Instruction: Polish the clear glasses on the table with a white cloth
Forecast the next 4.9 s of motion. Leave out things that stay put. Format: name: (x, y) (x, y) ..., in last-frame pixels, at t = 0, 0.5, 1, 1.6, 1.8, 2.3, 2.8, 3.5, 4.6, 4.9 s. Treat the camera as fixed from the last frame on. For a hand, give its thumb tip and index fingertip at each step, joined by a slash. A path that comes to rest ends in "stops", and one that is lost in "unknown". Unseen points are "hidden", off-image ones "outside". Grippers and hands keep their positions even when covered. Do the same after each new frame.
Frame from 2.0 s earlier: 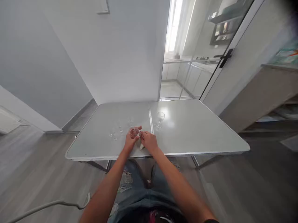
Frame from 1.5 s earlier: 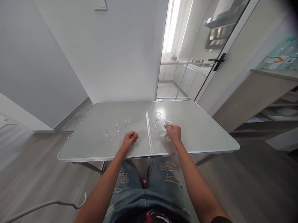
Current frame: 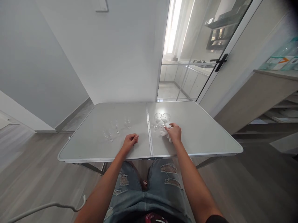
white cloth: (165, 133) (144, 143) (139, 141) (145, 142) (144, 142) (143, 146) (149, 140) (151, 133) (153, 137) (154, 136)
clear stemmed glass: (127, 124) (127, 124) (127, 124) (127, 124) (127, 124) (127, 124) (127, 124) (127, 124) (127, 123) (134, 123)
left hand: (138, 135)/(136, 142) (143, 140)/(142, 135) (135, 133)/(134, 128) (137, 137)/(137, 128) (141, 140)/(139, 131) (145, 142)/(145, 138) (140, 139)/(138, 135) (145, 135)/(144, 138) (131, 123)/(127, 123) (136, 127)/(136, 126)
right hand: (166, 127)/(169, 125) (149, 132)/(145, 134) (145, 136)/(144, 137) (151, 132)/(150, 131) (150, 134)/(150, 130) (149, 141)/(141, 135) (158, 135)/(156, 129) (157, 131)/(156, 135) (157, 135)/(158, 133) (158, 134)/(159, 132)

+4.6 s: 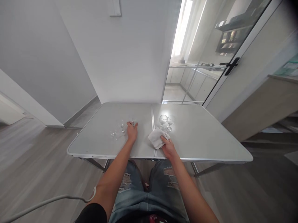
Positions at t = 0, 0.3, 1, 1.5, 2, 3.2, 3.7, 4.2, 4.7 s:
clear stemmed glass: (133, 123) (140, 123) (153, 137) (155, 139) (154, 140) stops
left hand: (137, 123)/(133, 122) (142, 127)/(141, 126) (149, 140)/(150, 136) stops
right hand: (162, 136)/(163, 134) (163, 135)/(163, 134) (159, 137)/(159, 134) (161, 135)/(163, 135) (165, 149)/(164, 151) (161, 142)/(166, 142) (165, 141)/(164, 145) (161, 134)/(164, 133) (167, 142)/(166, 146)

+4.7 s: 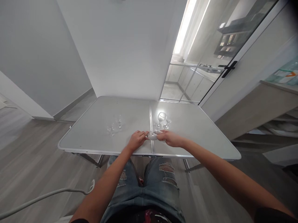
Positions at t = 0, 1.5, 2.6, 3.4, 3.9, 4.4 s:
white cloth: (155, 135) (156, 134) (155, 126) (147, 123) stops
clear stemmed glass: (151, 136) (151, 135) (149, 127) (146, 128) (147, 128) (142, 125)
left hand: (148, 137)/(149, 133) (147, 137)/(149, 132) (142, 132)/(143, 126) (139, 133)/(141, 132) (142, 133)/(143, 132) (139, 129)/(139, 132)
right hand: (164, 139)/(163, 144) (162, 139)/(161, 144) (158, 126)/(159, 124) (144, 134)/(140, 126) (149, 118)/(148, 122) (144, 129)/(142, 124)

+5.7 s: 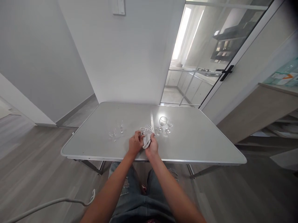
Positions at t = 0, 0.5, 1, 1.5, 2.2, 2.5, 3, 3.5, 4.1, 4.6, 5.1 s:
white cloth: (147, 140) (144, 129) (150, 130) (145, 126) (148, 129) (144, 129) (141, 126) (146, 127) (140, 133) (145, 132) (147, 135)
clear stemmed glass: (145, 133) (144, 133) (148, 132) (143, 131) (148, 132) (143, 130) (141, 131) (146, 130) (138, 129) (143, 131) (143, 133)
left hand: (142, 135)/(141, 133) (141, 139)/(141, 137) (144, 137)/(142, 140) (140, 135)/(140, 138) (144, 137)/(141, 143) (140, 135)/(137, 141) (138, 137)/(138, 140) (143, 137)/(140, 143) (139, 133)/(137, 136) (144, 135)/(139, 126) (144, 135)/(141, 127)
right hand: (152, 132)/(147, 131) (140, 135)/(137, 132) (151, 121)/(149, 125) (142, 134)/(140, 127) (148, 121)/(147, 125) (151, 124)/(146, 125) (137, 136)/(132, 130) (142, 122)/(145, 126) (144, 129)/(141, 131) (146, 133)/(144, 130) (147, 137)/(145, 135)

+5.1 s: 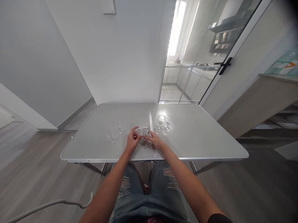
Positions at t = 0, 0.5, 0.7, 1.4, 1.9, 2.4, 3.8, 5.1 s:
right hand: (144, 137)/(143, 135) (147, 135)/(144, 128) (148, 133)/(143, 131) (144, 138)/(142, 131) (147, 136)/(144, 136) (144, 139)/(144, 135) (145, 136)/(144, 135) (147, 136)/(145, 133)

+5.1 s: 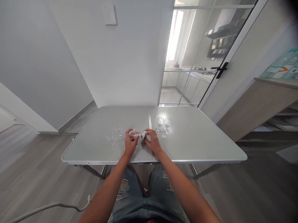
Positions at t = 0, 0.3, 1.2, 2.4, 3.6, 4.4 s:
white cloth: (145, 136) (146, 135) (145, 140) (148, 134) (153, 131) (150, 133)
right hand: (146, 138)/(144, 135) (148, 137)/(145, 132) (146, 136)/(144, 139) (149, 135)/(147, 135) (152, 132)/(150, 128) (150, 133)/(148, 130)

